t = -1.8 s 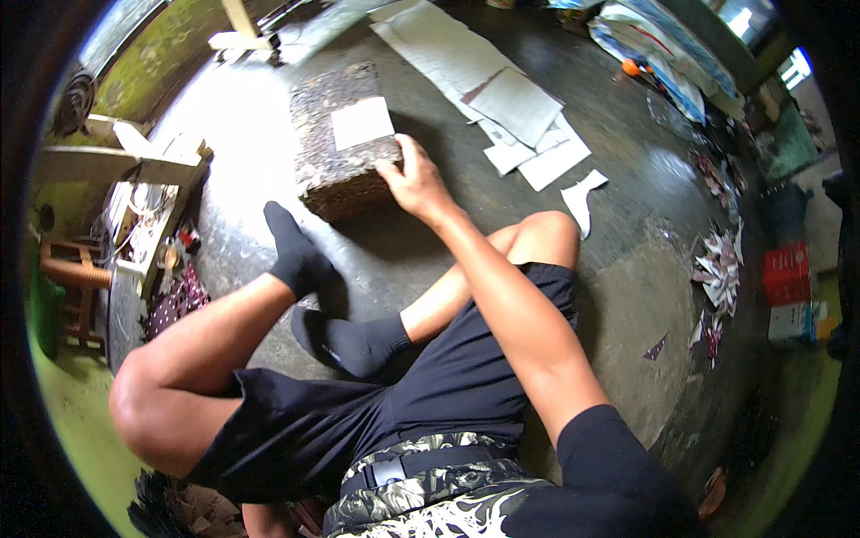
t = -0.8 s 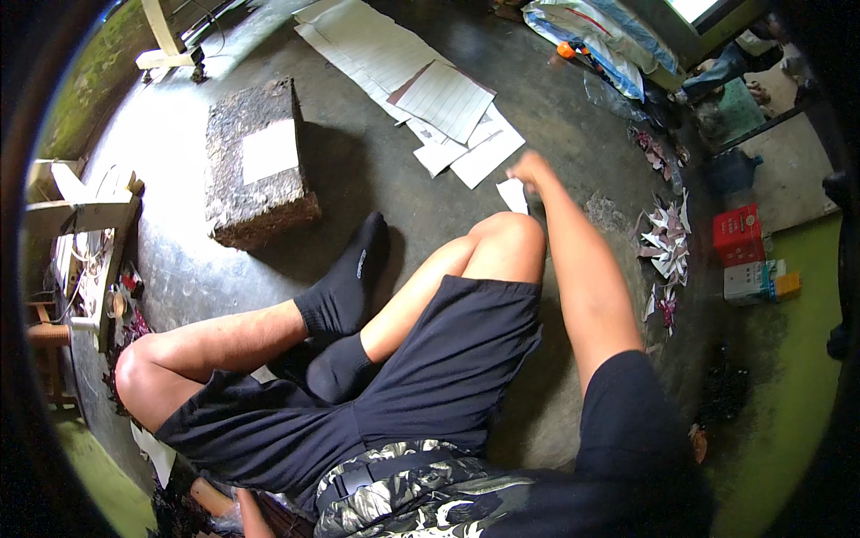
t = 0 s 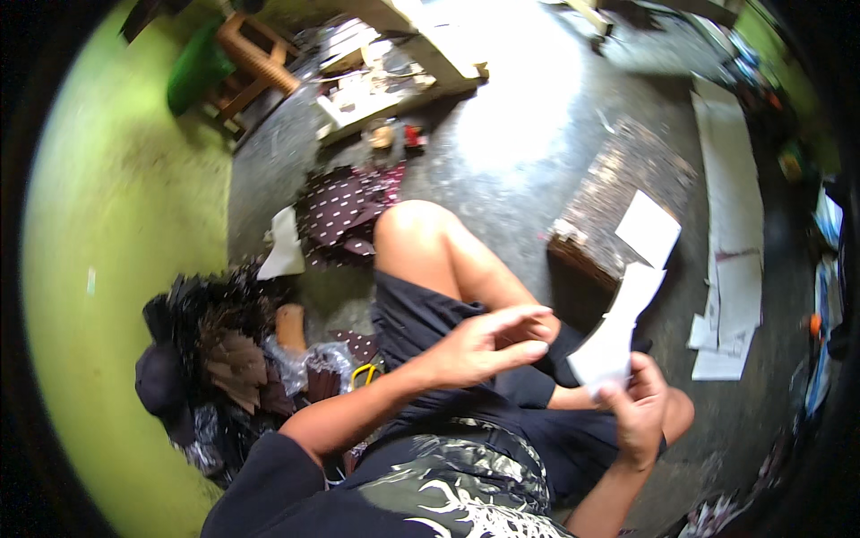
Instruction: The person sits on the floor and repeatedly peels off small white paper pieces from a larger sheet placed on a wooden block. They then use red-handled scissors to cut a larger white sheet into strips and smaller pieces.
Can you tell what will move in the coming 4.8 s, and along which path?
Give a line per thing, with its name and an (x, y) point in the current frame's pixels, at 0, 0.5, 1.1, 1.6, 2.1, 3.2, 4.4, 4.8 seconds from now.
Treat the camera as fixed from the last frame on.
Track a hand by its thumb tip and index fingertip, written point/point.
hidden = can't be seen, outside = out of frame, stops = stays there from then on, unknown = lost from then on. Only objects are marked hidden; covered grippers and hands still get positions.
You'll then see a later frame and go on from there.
rough wooden block with white card on top: (621, 208) (621, 208) (621, 208) (621, 208) (621, 208) (618, 246) (639, 200) (639, 200)
curved white cutout piece: (613, 336) (325, 220) (314, 231) stops
scissors with red and yellow handles: hidden (368, 374) (380, 390) (335, 358) (542, 384) (727, 347) (672, 337) (667, 380)
lined white sheet with maroon backing: (736, 289) (736, 289) (736, 289) (736, 289) (736, 289) (733, 287) (560, 293) (627, 242)
left hand: (528, 344)/(538, 311) (317, 219)/(313, 196) (392, 359)/(383, 347) (339, 318)/(345, 309) (535, 333)/(550, 309) (563, 280)/(546, 216) (507, 259)/(526, 229) (522, 177)/(559, 202)
right hand: (604, 389)/(620, 359) outside unknown

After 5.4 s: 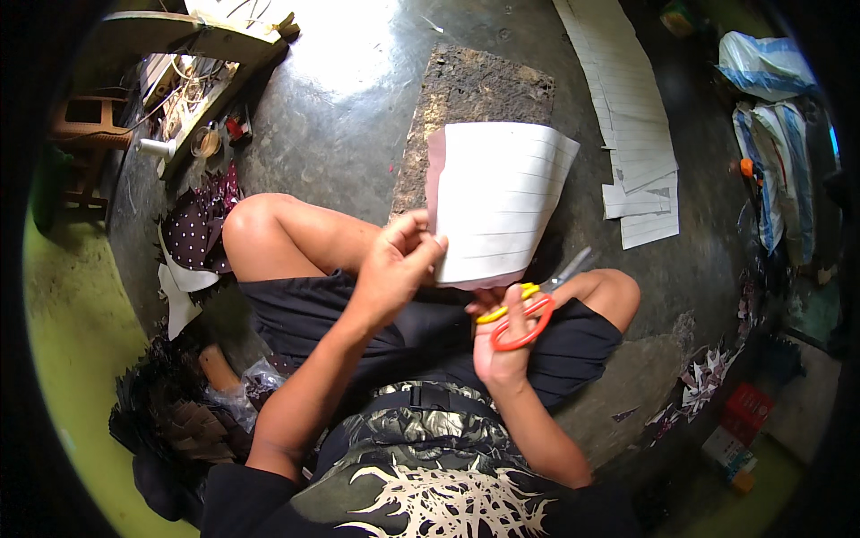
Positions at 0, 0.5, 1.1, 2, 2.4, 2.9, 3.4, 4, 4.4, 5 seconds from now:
scissors with red and yellow handles: (537, 299) (596, 279) (586, 270) (434, 337) (408, 329) (402, 321) (401, 323) (403, 325) (402, 319) (389, 302)
lined white sheet with maroon backing: (494, 202) (508, 194) (495, 189) (473, 181) (474, 180) (473, 181) (473, 181) (471, 183) (468, 185) (462, 189)
left hand: (440, 240)/(442, 226) (434, 225)/(438, 208) (411, 224)/(410, 202) (378, 209)/(393, 219) (384, 208)/(404, 218) (382, 213)/(404, 218) (380, 214)/(401, 220) (386, 240)/(396, 245) (382, 245)/(391, 257) (374, 254)/(376, 266)
right hand: (518, 284)/(516, 282) (564, 258)/(581, 267) (556, 262)/(563, 265) (417, 333)/(420, 362) (386, 321)/(399, 351) (382, 316)/(397, 350) (382, 318)/(400, 356) (379, 322)/(401, 357) (382, 315)/(396, 350) (368, 294)/(381, 330)

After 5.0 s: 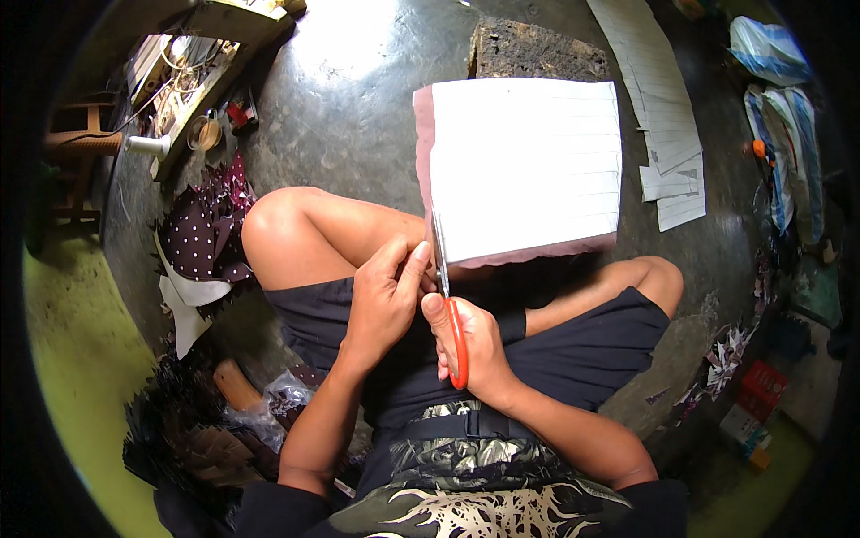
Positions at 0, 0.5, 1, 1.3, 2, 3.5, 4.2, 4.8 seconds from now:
scissors with red and yellow handles: (449, 303) (446, 278) (446, 249) (448, 240) (449, 206) (683, 292) (647, 213) (657, 190)
lined white sheet with maroon backing: (521, 171) (520, 174) (521, 168) (524, 168) (527, 165) (528, 168) (513, 230) (530, 227)
thin maroon strip: hidden (422, 177) (425, 177) (423, 175) (415, 168) (605, 334) hidden hidden
left hand: (427, 248)/(427, 261) (417, 256)/(419, 266) (413, 263)/(418, 275) (407, 262)/(416, 272) (375, 259)/(392, 267) (529, 313)/(528, 320) (408, 285)/(423, 278) (446, 282)/(443, 270)
right hand: (428, 297)/(437, 334) (426, 274)/(430, 313) (434, 239)/(431, 291) (433, 234)/(434, 283) (437, 190)/(433, 246) (635, 315)/(653, 303) (608, 209)/(620, 211) (618, 199)/(632, 199)

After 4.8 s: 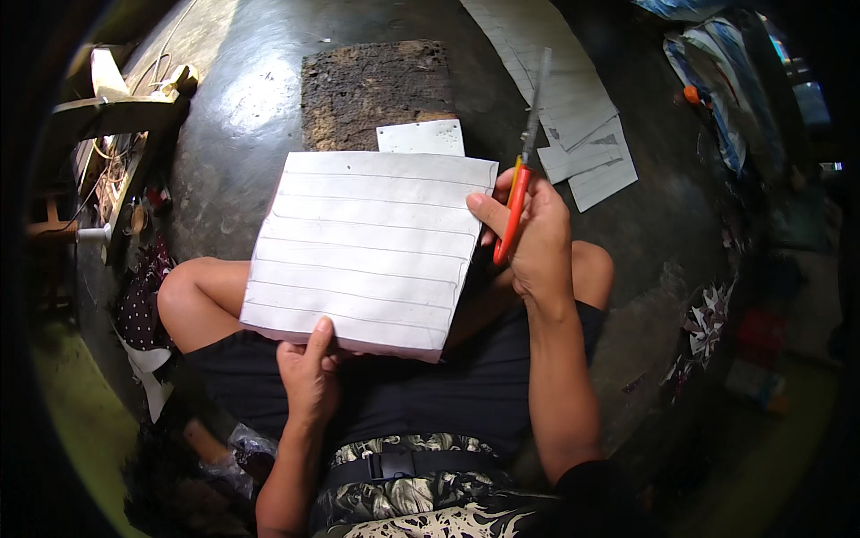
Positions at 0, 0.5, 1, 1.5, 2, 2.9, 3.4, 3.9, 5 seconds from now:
scissors with red and yellow handles: (521, 168) (555, 226) (549, 245) (528, 265) (496, 315) (426, 290) (420, 373) (405, 366) (421, 373)
lined white sheet with maroon backing: (370, 253) (375, 242) (362, 225) (370, 212) (363, 194) stops
left hand: (320, 321)/(323, 310) (292, 291)/(293, 278) (275, 262)/(278, 258) (317, 267)/(320, 251) (304, 292)/(314, 278) (217, 290)/(173, 269) (313, 299)/(314, 284) (317, 301)/(325, 288) (298, 283)/(284, 262)
right hand: (470, 195)/(494, 188) (492, 236)/(519, 226) (501, 264)/(516, 244) (487, 272)/(502, 260) (455, 315)/(473, 316) (391, 293)/(394, 304) (404, 386)/(427, 399) (393, 369)/(419, 398) (405, 382)/(437, 404)

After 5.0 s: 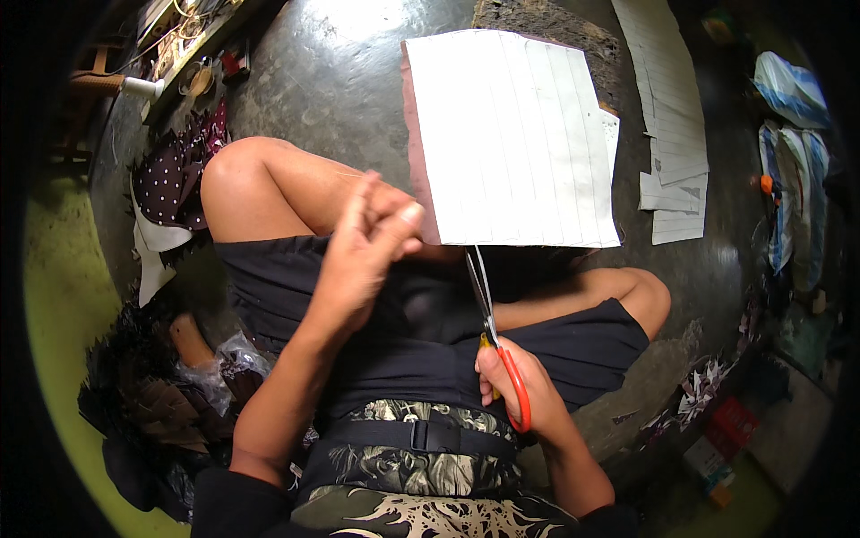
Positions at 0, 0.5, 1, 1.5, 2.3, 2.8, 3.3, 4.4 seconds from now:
scissors with red and yellow handles: (493, 344) (480, 340) (477, 341) (478, 343) (483, 343) (481, 334) (476, 322) (471, 295)
lined white sheet with maroon backing: (509, 140) (502, 153) (501, 158) (500, 162) (496, 176) (494, 177) stops
left hand: (398, 204)/(376, 177) (450, 246)/(445, 212) (448, 258)/(448, 225) (448, 264)/(447, 229) (453, 258)/(447, 230) (451, 260)/(446, 227) (441, 236)/(435, 202) (431, 221)/(424, 184)
right hand: (481, 350)/(491, 379) (457, 342)/(477, 370) (453, 344)/(476, 375) (452, 348)/(484, 378) (457, 351)/(489, 380) (455, 341)/(489, 375) (449, 329)/(481, 360) (439, 296)/(465, 335)

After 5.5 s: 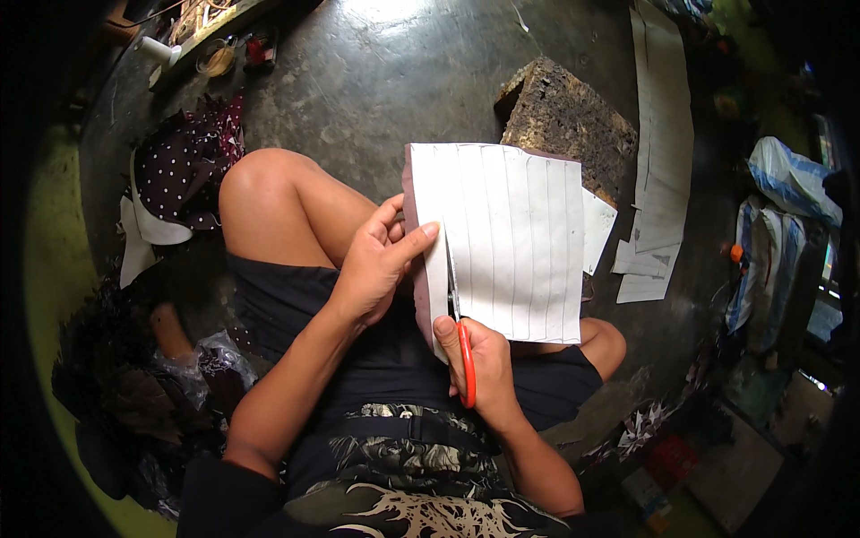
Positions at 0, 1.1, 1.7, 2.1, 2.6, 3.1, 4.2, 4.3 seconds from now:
scissors with red and yellow handles: (458, 317) (452, 292) (449, 277) (449, 268) (447, 264) (443, 248) (557, 345) (546, 353)
white strip with maroon edge: (427, 249) (423, 239) (420, 234) (418, 226) (414, 224) (412, 221) (430, 330) (421, 331)
left hand: (435, 231)/(431, 201) (423, 201)/(421, 177) (422, 202)/(422, 179) (414, 179)/(415, 160) (413, 179)/(415, 159) (413, 183)/(415, 159) (433, 384)/(425, 378) (442, 369)/(449, 333)
right hand: (437, 318)/(452, 361) (434, 289)/(447, 336) (429, 274)/(450, 328) (428, 264)/(447, 312) (425, 257)/(445, 311) (422, 241)/(444, 301) (468, 352)/(500, 336) (462, 358)/(491, 342)

